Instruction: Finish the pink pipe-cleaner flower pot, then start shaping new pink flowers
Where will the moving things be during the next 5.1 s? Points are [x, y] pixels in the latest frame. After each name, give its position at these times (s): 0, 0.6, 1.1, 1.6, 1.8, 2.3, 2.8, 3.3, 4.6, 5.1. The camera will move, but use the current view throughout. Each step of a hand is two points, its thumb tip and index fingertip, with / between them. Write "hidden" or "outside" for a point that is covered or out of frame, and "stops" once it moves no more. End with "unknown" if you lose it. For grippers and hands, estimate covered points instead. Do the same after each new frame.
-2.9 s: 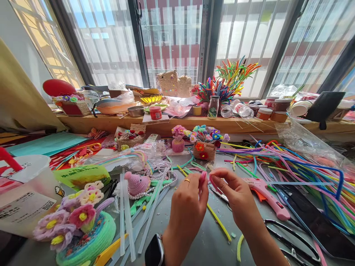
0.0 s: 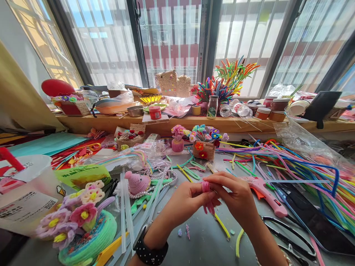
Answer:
bundle of short pink pipe cleaners: [207, 191] [206, 192] [192, 176] [190, 173] [184, 169] [178, 177] [192, 174] [199, 174] [204, 178] [210, 175]
long pink pipe cleaner: hidden hidden hidden hidden [197, 185] [200, 184] [220, 164] [236, 173] [224, 174] [230, 176]
left hand: [217, 194]/[224, 206] [217, 190]/[224, 209] [199, 169]/[208, 175] [194, 166]/[203, 172] [189, 170]/[193, 173] [179, 185]/[186, 182] [202, 180]/[203, 174] [207, 177]/[213, 176] [204, 182]/[211, 185] [206, 194]/[190, 160]
right hand: [211, 183]/[203, 183] [210, 184]/[201, 185] [198, 188]/[195, 190] [196, 190]/[193, 193] [202, 187]/[199, 190] [207, 179]/[203, 183] [209, 174]/[205, 173] [224, 168]/[221, 174] [215, 176]/[223, 195] [220, 173]/[228, 186]

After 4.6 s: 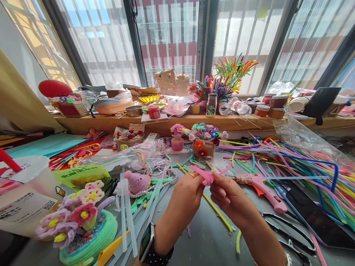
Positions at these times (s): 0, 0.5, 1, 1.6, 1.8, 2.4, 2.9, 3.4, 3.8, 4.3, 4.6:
bundle of short pink pipe cleaners: [204, 176] [209, 173] [208, 181] [201, 172] [203, 172] [206, 184] [190, 167] [201, 172] [200, 176] [199, 172] [199, 172]
long pink pipe cleaner: [223, 171] [229, 173] [230, 174] [230, 175] [232, 173] [238, 181] [213, 180] [218, 185] hidden hidden hidden
left hand: [204, 180]/[210, 183] [206, 192]/[189, 158] [214, 183]/[218, 171] [205, 172]/[209, 170] [206, 171]/[212, 168] [208, 173]/[218, 178] [192, 164]/[200, 164] [205, 175]/[212, 176] [208, 178]/[214, 173] [202, 175]/[208, 178] [200, 176]/[205, 182]
right hand: [214, 173]/[222, 192] [219, 170]/[227, 183] [217, 170]/[219, 185] [213, 170]/[210, 186] [209, 175]/[208, 167] [210, 175]/[207, 176] [240, 164]/[247, 155] [210, 180]/[203, 170] [209, 183]/[200, 179] [207, 180]/[205, 181] [207, 181]/[206, 184]

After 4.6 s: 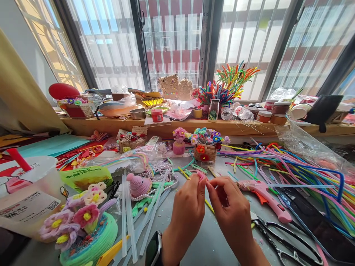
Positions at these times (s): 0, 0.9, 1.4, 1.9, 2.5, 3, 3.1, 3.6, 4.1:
bundle of short pink pipe cleaners: [201, 177] [205, 183] [204, 184] [202, 182] [209, 195] [217, 206] [217, 205] [210, 196] [205, 195]
left hand: [202, 181]/[207, 187] [205, 185]/[205, 187] [205, 186]/[203, 190] [204, 183]/[205, 180] [209, 195]/[211, 200] [219, 203]/[218, 209] [218, 203]/[218, 208] [209, 191]/[205, 202] [205, 189]/[200, 204]
right hand: [209, 186]/[208, 189] [210, 189]/[203, 178] [212, 188]/[205, 187] [211, 185]/[208, 187] [222, 190]/[228, 212] [222, 205]/[226, 217] [222, 207]/[223, 216] [207, 206]/[212, 205] [205, 202]/[208, 204]

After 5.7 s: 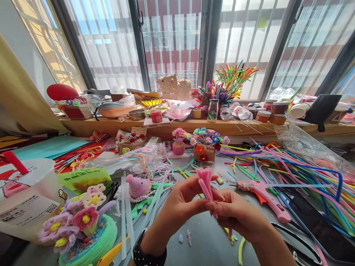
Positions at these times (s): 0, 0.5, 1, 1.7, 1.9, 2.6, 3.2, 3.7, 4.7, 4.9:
bundle of short pink pipe cleaners: [206, 185] [199, 184] [195, 179] [205, 183] [195, 185] [189, 178] [202, 195] [197, 191] [205, 188] [201, 185]
long pink pipe cleaner: [229, 231] [226, 223] [226, 224] [226, 225] [230, 234] [231, 236] [232, 238] [233, 244] stops
left hand: [217, 203]/[219, 190] [213, 192]/[210, 190] [207, 181]/[203, 185] [213, 210]/[218, 180] [213, 202]/[214, 196] [207, 185]/[202, 191] [220, 214]/[224, 199] [220, 208]/[211, 209] [215, 212]/[218, 187] [213, 202]/[211, 201]
right hand: [213, 210]/[218, 214] [208, 207]/[212, 211] [200, 201]/[202, 204] [209, 207]/[214, 215] [213, 206]/[214, 211] [195, 200]/[203, 201] [216, 206]/[217, 212] [214, 212]/[216, 218] [218, 206]/[216, 216] [214, 210]/[213, 218]

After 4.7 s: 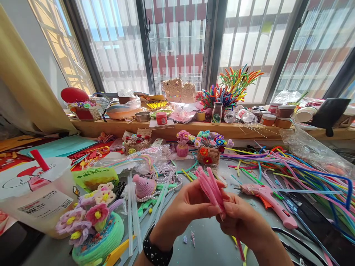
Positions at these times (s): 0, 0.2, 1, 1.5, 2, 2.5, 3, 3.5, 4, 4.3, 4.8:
bundle of short pink pipe cleaners: [211, 189] [207, 186] [208, 192] [202, 183] [195, 176] [205, 197] [203, 194] [199, 188] [197, 180] [197, 178] [201, 172]
long pink pipe cleaner: [239, 245] [238, 245] [237, 247] [233, 235] [235, 235] [237, 235] [236, 239] [237, 239] [231, 231] [228, 226] [223, 219]
left hand: [221, 212]/[224, 189] [219, 203]/[217, 202] [227, 221]/[225, 201] [221, 196]/[218, 205] [208, 180]/[206, 189] [222, 211]/[223, 192] [223, 208]/[223, 201] [224, 201]/[214, 206] [217, 188]/[209, 195] [215, 184]/[207, 189] [213, 181]/[213, 191]
right hand: [224, 207]/[221, 218] [220, 210]/[219, 219] [225, 211]/[223, 223] [217, 210]/[217, 213] [203, 194]/[201, 201] [226, 198]/[225, 218] [224, 209]/[220, 228] [221, 209]/[218, 224] [210, 200]/[208, 211] [205, 194]/[202, 204] [212, 192]/[205, 210]

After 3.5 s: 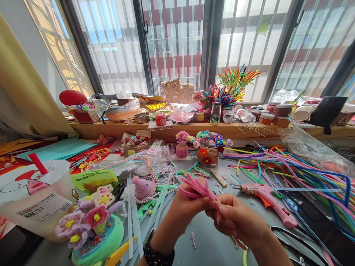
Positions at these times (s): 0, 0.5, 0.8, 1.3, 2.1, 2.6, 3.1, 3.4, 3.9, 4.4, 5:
bundle of short pink pipe cleaners: [198, 188] [196, 181] [196, 178] [200, 173] [230, 191] [231, 185] [229, 185] [216, 180] [211, 198] [209, 202] [211, 206]
long pink pipe cleaner: [236, 239] [230, 230] [227, 225] [222, 219] [195, 227] [186, 193] [183, 168] [178, 161] [197, 158] [206, 159] [210, 162]
left hand: [222, 201]/[213, 206] [215, 188]/[207, 195] [213, 184]/[206, 190] [212, 182]/[211, 191] [221, 191]/[223, 212] [224, 196]/[223, 174] [211, 179]/[215, 171] [201, 174]/[205, 169] [208, 180]/[208, 181] [210, 181]/[215, 190] [213, 180]/[225, 183]
right hand: [219, 209]/[217, 224] [209, 200]/[207, 211] [204, 194]/[201, 204] [210, 192]/[204, 210] [223, 184]/[223, 195] [226, 184]/[219, 183] [226, 187]/[215, 182] [235, 177]/[222, 168] [211, 187]/[210, 205] [209, 190]/[207, 206] [212, 187]/[203, 198]

